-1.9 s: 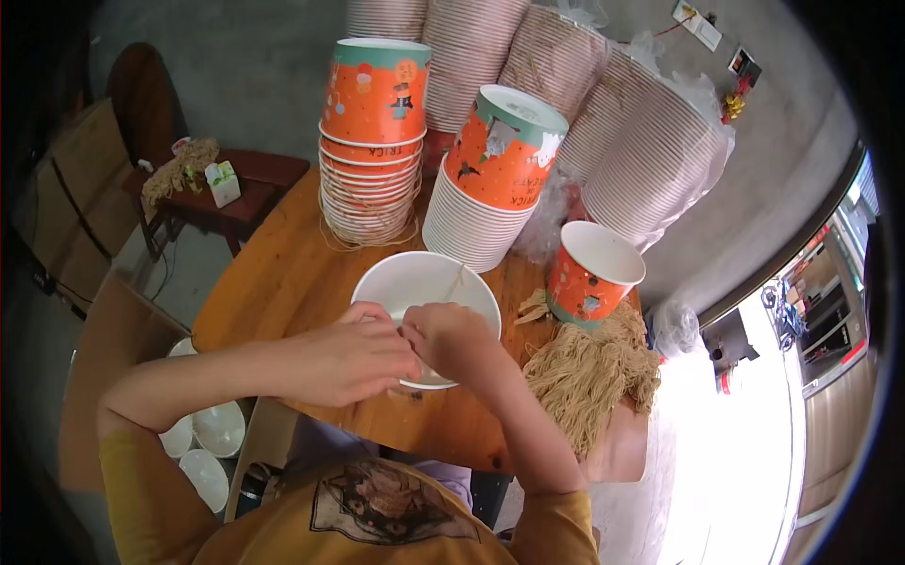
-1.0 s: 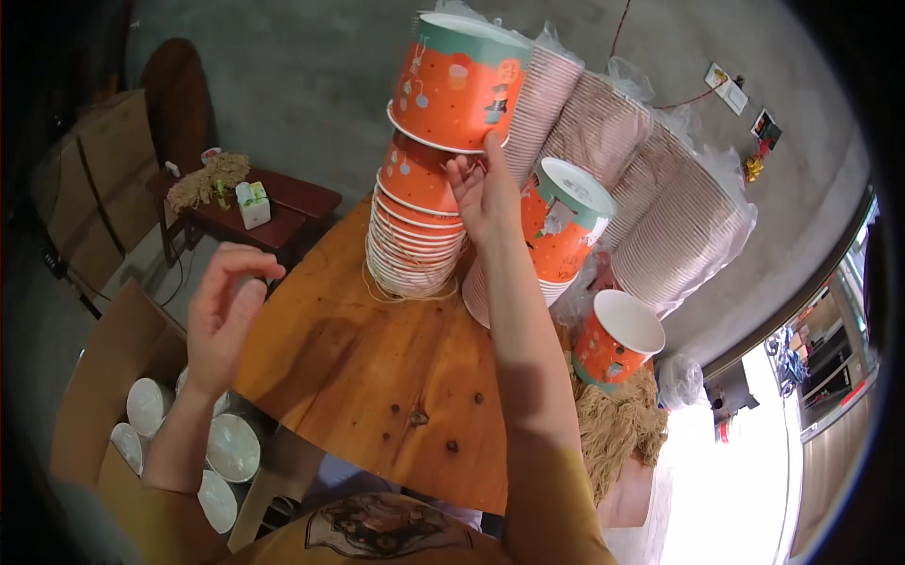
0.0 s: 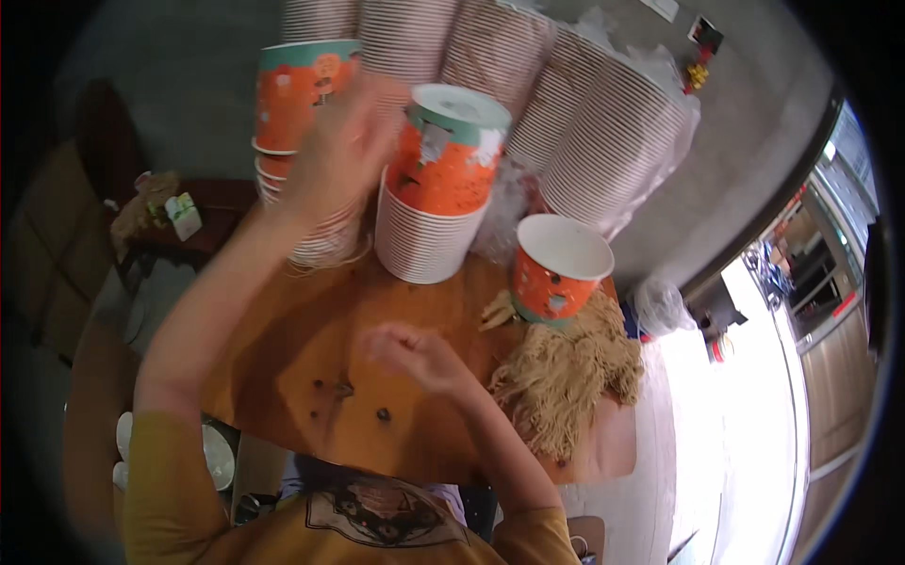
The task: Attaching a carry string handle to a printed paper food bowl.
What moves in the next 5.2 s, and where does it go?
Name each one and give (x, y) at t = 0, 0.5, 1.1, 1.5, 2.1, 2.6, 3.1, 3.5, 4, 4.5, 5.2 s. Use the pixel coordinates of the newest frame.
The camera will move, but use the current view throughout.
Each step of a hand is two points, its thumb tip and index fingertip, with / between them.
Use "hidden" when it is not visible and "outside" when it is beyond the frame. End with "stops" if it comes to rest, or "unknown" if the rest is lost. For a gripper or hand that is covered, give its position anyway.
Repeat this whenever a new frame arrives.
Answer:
orange printed paper bowl: (560, 270) (529, 271) (388, 322) (387, 324) (387, 324) (387, 324) (387, 324) (387, 324) (389, 323) (388, 324) (360, 330)
tan carry string: hidden hidden hidden (474, 404) (407, 431) (406, 429) (404, 417) (397, 412) (415, 394) (428, 408) (419, 383)
left hand: (397, 134)/(407, 101) (529, 291)/(527, 282) (377, 393)/(391, 378) (455, 460)/(458, 400) (375, 436)/(374, 460) (396, 430)/(378, 459) (388, 420)/(383, 408) (387, 414)/(378, 413) (380, 395)/(387, 377) (385, 392)/(399, 377) (402, 359)/(399, 354)
right hand: (374, 342)/(364, 343) (509, 396)/(508, 387) (544, 375)/(543, 366) (458, 433)/(460, 425) (434, 438)/(432, 410) (407, 431)/(414, 430) (408, 422)/(417, 422) (403, 419)/(408, 412) (414, 403)/(421, 402) (408, 391)/(420, 394) (425, 382)/(435, 376)

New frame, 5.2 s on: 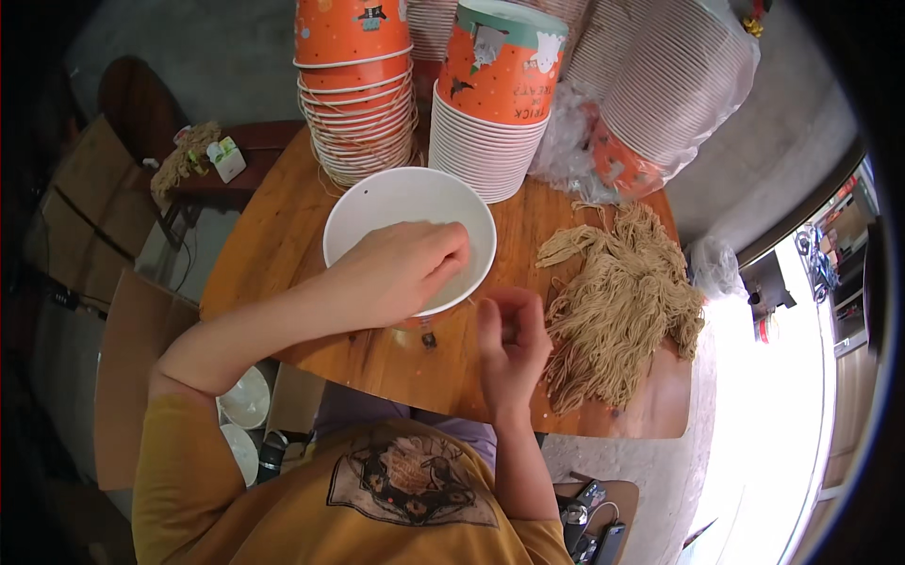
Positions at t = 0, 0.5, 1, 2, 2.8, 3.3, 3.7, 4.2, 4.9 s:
tan carry string: (472, 302) (475, 276) (472, 274) (469, 280) (493, 260) (500, 275) (483, 274) (486, 272) (479, 282)
left hand: (455, 273)/(451, 268) (466, 289)/(484, 261) (459, 299)/(470, 287) (448, 263)/(457, 261) (490, 280)/(488, 291) (495, 273)/(501, 277) (485, 281)/(494, 270) (478, 278)/(495, 252) (467, 280)/(470, 268)
right hand: (479, 303)/(491, 297) (480, 279)/(482, 281) (482, 278)/(482, 276) (497, 272)/(495, 265) (518, 244)/(506, 235) (496, 297)/(508, 295) (493, 297)/(500, 298) (495, 285)/(506, 271) (487, 288)/(498, 284)

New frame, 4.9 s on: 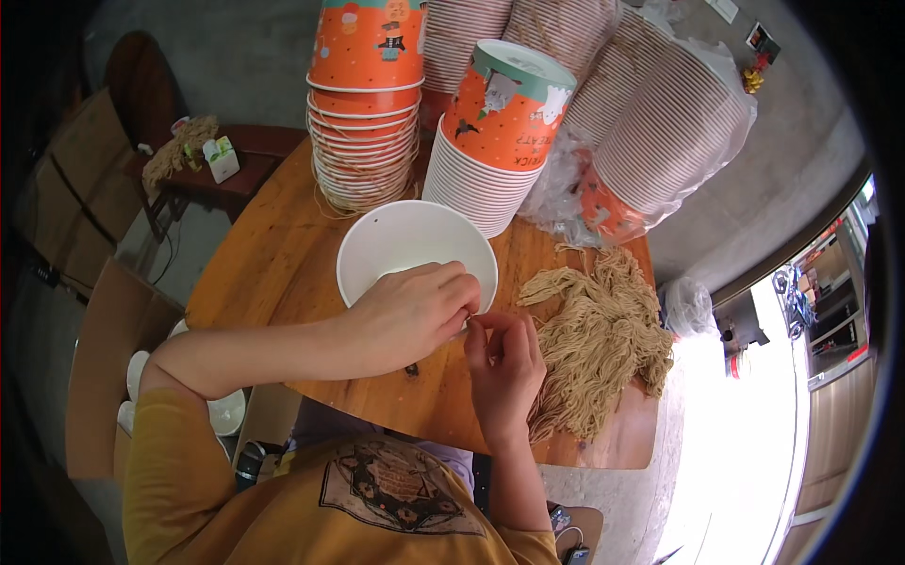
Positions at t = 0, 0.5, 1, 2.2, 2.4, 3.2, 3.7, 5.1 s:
left hand: (456, 318)/(460, 308) (462, 316)/(463, 304) (464, 320)/(475, 280) (472, 328)/(482, 290) (470, 330)/(484, 290) (470, 336)/(479, 308) (461, 332)/(459, 325) (473, 331)/(467, 321)
right hand: (473, 326)/(484, 324) (469, 332)/(481, 326) (487, 315)/(490, 314) (474, 339)/(486, 335) (477, 338)/(489, 334) (483, 334)/(487, 332) (479, 337)/(486, 336) (477, 345)/(497, 335)

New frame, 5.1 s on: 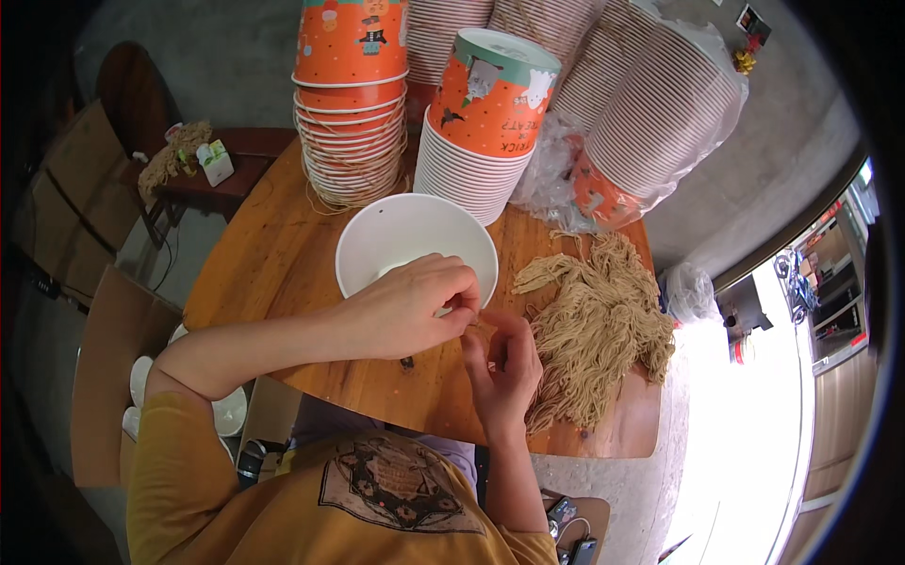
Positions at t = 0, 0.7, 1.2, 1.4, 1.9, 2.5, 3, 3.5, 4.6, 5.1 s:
orange printed paper bowl: (416, 266) (429, 269) (424, 260) (423, 257) (438, 276) (434, 314) (443, 313) (435, 308) (406, 252) (422, 256)
tan carry string: (474, 319) (478, 328) (481, 335) (477, 324) (470, 351) (407, 308) (413, 293) (404, 305) (457, 233) (488, 267)
right hand: (471, 335)/(490, 324) (472, 344)/(489, 340) (494, 344)/(493, 342) (497, 355)/(494, 352) (509, 366)/(513, 362) (444, 286)/(442, 280) (435, 291)/(438, 287) (447, 292)/(453, 294) (557, 273)/(542, 271) (546, 296)/(535, 281)

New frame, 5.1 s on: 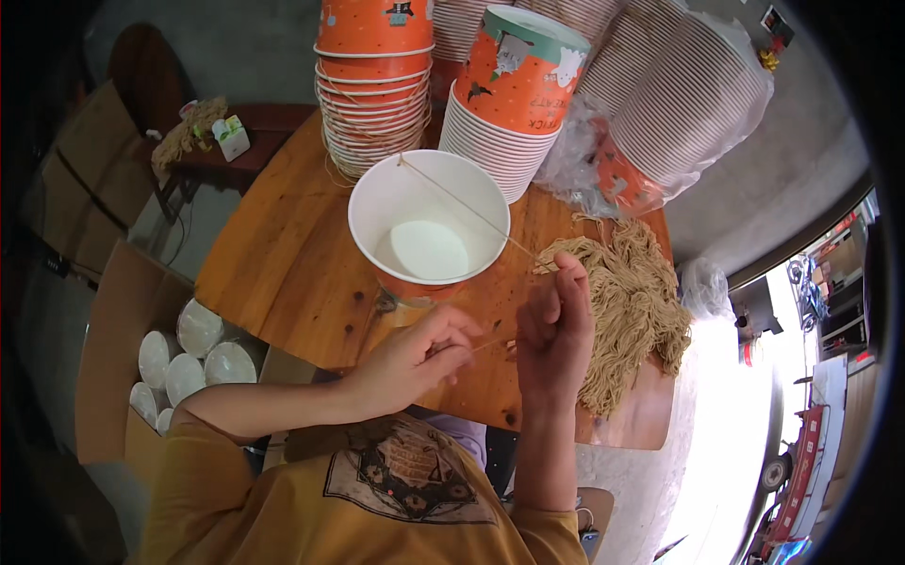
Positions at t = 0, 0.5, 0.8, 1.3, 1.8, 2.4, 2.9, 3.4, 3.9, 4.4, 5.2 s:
orange printed paper bowl: (428, 226) (428, 226) (428, 226) (428, 226) (454, 225) (456, 223) (456, 225) (452, 227) (457, 225) (446, 224) (454, 227)
tan carry string: (512, 242) (522, 258) (516, 246) (523, 245) (522, 244) (526, 241) (525, 240) (524, 237) (518, 227) (505, 218) (518, 214)
left hand: (463, 355)/(471, 331) (410, 337)/(414, 324) (402, 336)/(404, 322) (433, 335)/(432, 316) (430, 284)/(442, 267) (433, 282)/(444, 271) (437, 288)/(447, 276) (463, 272)/(474, 266) (469, 238)/(466, 233) (483, 280)/(500, 256) (516, 249)/(515, 255)
right hand: (570, 274)/(559, 258) (530, 286)/(525, 276) (491, 322)/(511, 290) (433, 352)/(447, 326) (471, 322)/(488, 328) (475, 299)/(486, 308) (476, 294)/(488, 304) (474, 294)/(488, 302) (491, 293)/(505, 289) (497, 257)/(489, 256) (534, 268)/(538, 241)

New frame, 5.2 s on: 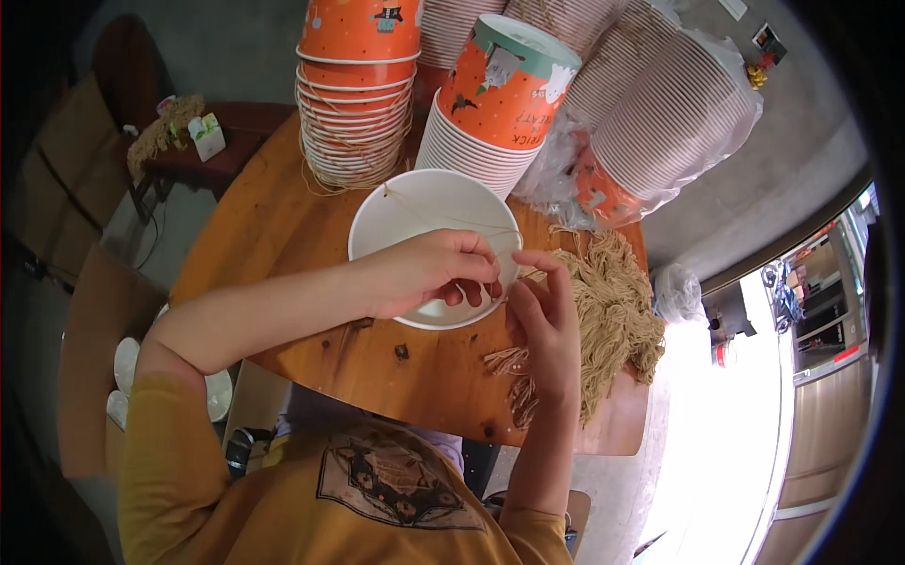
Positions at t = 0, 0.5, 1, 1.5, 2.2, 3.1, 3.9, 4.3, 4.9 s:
orange printed paper bowl: (434, 249) (415, 265) (402, 266) (405, 265) stops
tan carry string: (498, 234) (479, 254) (472, 279) (485, 280) (471, 307) (465, 305) (472, 307) stops
left hand: (495, 271)/(494, 275) (464, 336)/(458, 324) (470, 316)/(468, 311) (483, 313)/(474, 317) (468, 311)/(475, 306) (456, 320)/(468, 303) (446, 317)/(450, 306) (451, 320)/(462, 300) (462, 325)/(481, 271)
right hand: (512, 289)/(516, 261) (489, 306)/(490, 292) (489, 288)/(489, 273) (508, 315)/(508, 311) (458, 336)/(469, 326) (474, 320)/(478, 312) (461, 329)/(472, 329) (461, 330)/(473, 330) (475, 330)/(492, 321)

